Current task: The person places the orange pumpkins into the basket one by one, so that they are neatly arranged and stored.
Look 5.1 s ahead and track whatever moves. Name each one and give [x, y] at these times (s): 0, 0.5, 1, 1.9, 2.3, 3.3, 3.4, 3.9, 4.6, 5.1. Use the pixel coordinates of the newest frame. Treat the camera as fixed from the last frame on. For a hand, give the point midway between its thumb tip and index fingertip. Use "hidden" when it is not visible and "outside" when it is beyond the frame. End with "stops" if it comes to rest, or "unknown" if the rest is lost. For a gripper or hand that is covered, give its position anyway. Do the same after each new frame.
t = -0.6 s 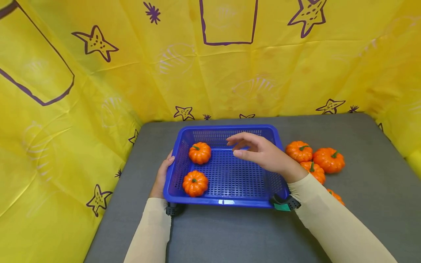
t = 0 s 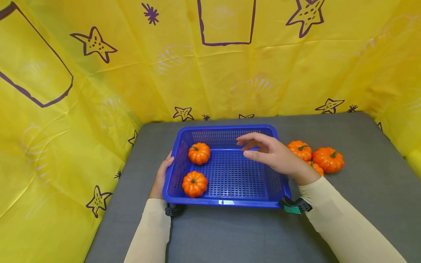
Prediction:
small orange pumpkin: [324, 203] [324, 203] [324, 203] [324, 203] [324, 203] [324, 203] [324, 203] [329, 211] stops
right hand: [239, 148] [251, 148] [268, 152] [300, 160] [312, 165] [337, 186] [336, 189] [325, 198] stops

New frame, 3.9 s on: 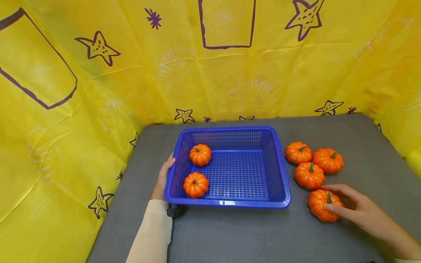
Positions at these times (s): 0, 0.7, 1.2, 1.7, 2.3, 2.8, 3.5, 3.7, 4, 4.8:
small orange pumpkin: [326, 205] [324, 206] [325, 205] [327, 205] [327, 201] [325, 198] [317, 193] [314, 190] [309, 187] [295, 178]
right hand: [325, 198] [325, 197] [326, 197] [328, 196] [328, 193] [328, 190] [324, 186] [322, 184] [318, 180] [306, 173]

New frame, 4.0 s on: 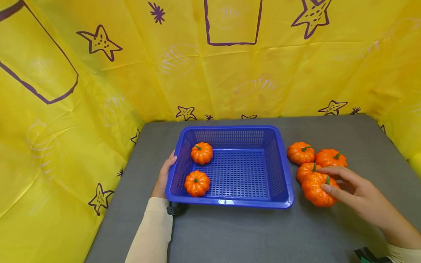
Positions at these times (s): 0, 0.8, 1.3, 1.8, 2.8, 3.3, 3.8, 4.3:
small orange pumpkin: [320, 189] [308, 181] [302, 179] [297, 177] [289, 171] [283, 164] [277, 159] [271, 154]
right hand: [322, 181] [310, 174] [303, 171] [297, 170] [289, 162] [284, 156] [277, 151] [270, 146]

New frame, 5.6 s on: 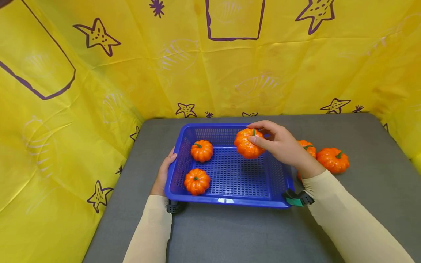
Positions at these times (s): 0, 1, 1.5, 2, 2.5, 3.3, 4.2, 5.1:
small orange pumpkin: [250, 143] [230, 131] [222, 132] [224, 137] [223, 150] [227, 153] stops
right hand: [248, 134] [227, 122] [219, 123] [218, 130] [217, 144] [220, 147] [220, 140] [223, 128]

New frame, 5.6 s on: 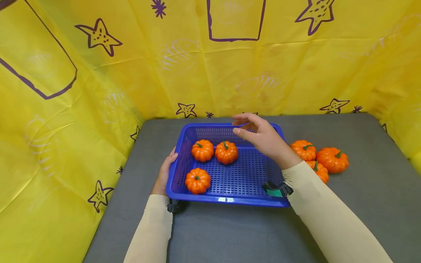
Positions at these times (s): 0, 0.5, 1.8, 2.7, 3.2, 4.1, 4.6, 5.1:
right hand: [232, 124] [245, 129] [263, 130] [278, 132] [295, 134] [330, 134] [346, 134] [348, 142]

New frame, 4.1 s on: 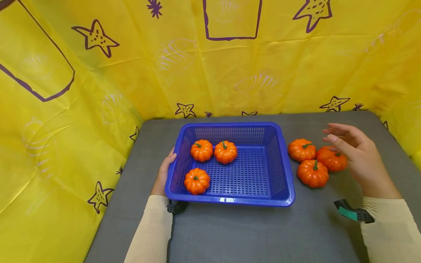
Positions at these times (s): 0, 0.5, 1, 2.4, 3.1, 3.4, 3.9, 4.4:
small orange pumpkin: [332, 159] [332, 159] [332, 159] [333, 157] [338, 154] [340, 151] [341, 146] [331, 145]
right hand: [329, 132] [345, 133] [348, 140] [332, 150] [338, 146] [341, 143] [342, 139] [331, 138]

